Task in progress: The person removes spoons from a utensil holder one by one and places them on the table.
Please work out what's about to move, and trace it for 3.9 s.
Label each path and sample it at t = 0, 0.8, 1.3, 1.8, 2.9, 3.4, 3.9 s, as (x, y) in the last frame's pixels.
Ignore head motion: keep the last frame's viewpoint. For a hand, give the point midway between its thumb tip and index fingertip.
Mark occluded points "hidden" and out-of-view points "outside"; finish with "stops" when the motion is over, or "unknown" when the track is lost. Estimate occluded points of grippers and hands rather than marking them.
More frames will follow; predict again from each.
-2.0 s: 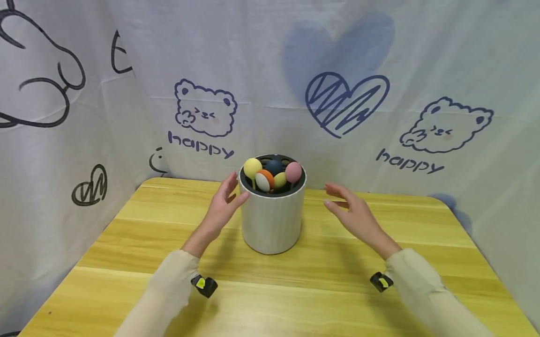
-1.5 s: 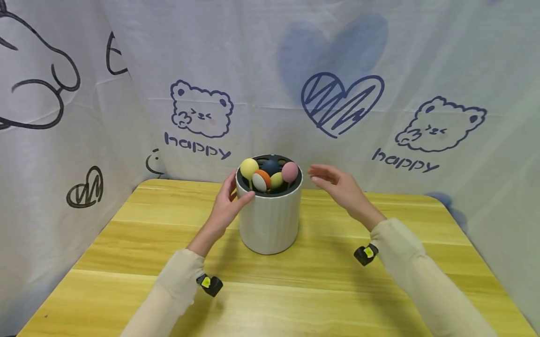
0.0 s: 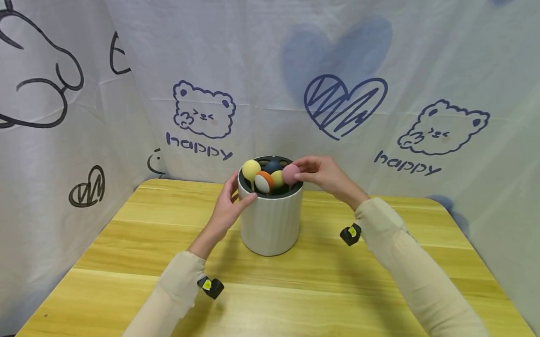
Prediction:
pink long-handled spoon: (290, 174) (292, 166) (293, 150) (298, 137) (309, 122) (315, 139) (323, 149)
right hand: (291, 172) (291, 165) (291, 150) (297, 136) (309, 119) (314, 135) (321, 146)

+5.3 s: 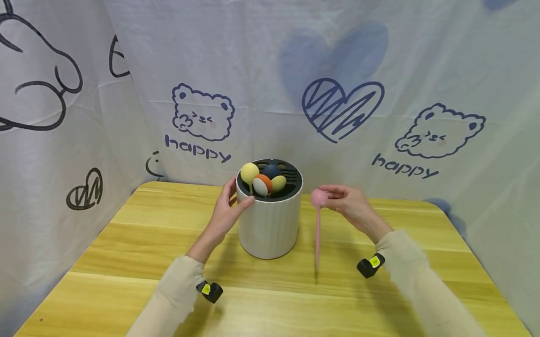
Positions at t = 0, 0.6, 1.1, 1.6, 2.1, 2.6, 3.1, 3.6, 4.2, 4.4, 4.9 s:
pink long-handled spoon: (319, 198) (315, 212) (315, 220) (313, 226) (312, 231) (312, 235) stops
right hand: (318, 194) (313, 206) (313, 214) (312, 219) (311, 223) (310, 227) (309, 229) (311, 225) (313, 207) (313, 201) (305, 187)

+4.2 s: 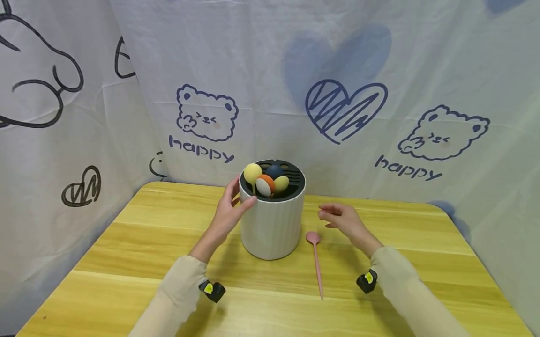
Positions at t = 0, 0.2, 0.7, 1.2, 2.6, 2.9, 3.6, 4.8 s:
yellow long-handled spoon: (282, 183) (282, 183) (282, 183) (282, 183) (281, 184) (281, 180) (280, 170) (301, 128)
right hand: (316, 208) (315, 202) (308, 187) (294, 175) (281, 182) (282, 179) (281, 168) (300, 125)

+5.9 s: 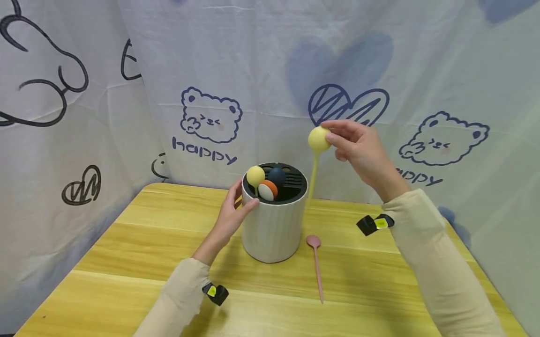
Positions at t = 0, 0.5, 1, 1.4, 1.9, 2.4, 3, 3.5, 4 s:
yellow long-handled spoon: (319, 139) (328, 156) (334, 178) (335, 196) (339, 213) (341, 224) (334, 231) (334, 237) (332, 243)
right hand: (317, 134) (324, 152) (328, 177) (330, 192) (333, 209) (335, 218) (329, 225) (329, 229) (327, 234)

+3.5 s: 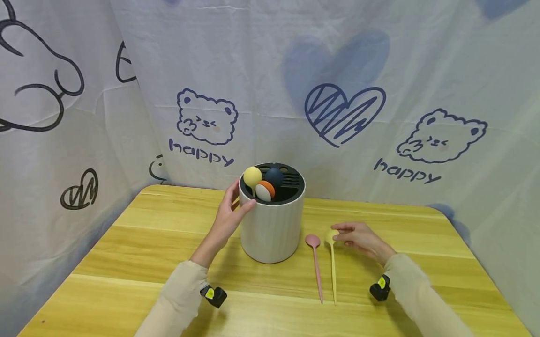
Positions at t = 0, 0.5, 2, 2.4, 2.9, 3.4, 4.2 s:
right hand: (327, 228) (325, 233) (327, 227) (324, 224) (319, 208) (308, 194) (278, 186)

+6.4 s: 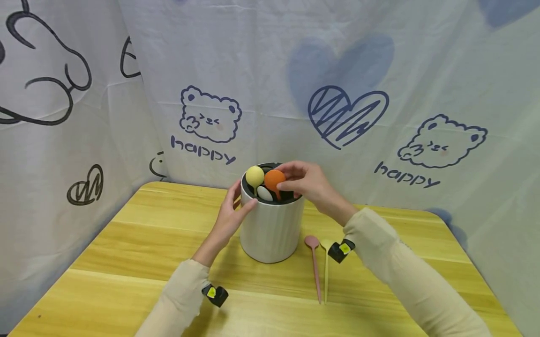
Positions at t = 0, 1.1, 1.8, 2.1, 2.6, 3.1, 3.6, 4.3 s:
orange long-handled spoon: (275, 181) (293, 144) (313, 131) (321, 143) (331, 163) (333, 181) (335, 200) (340, 230)
right hand: (275, 179) (294, 142) (314, 130) (320, 141) (327, 161) (329, 179) (332, 197) (335, 224)

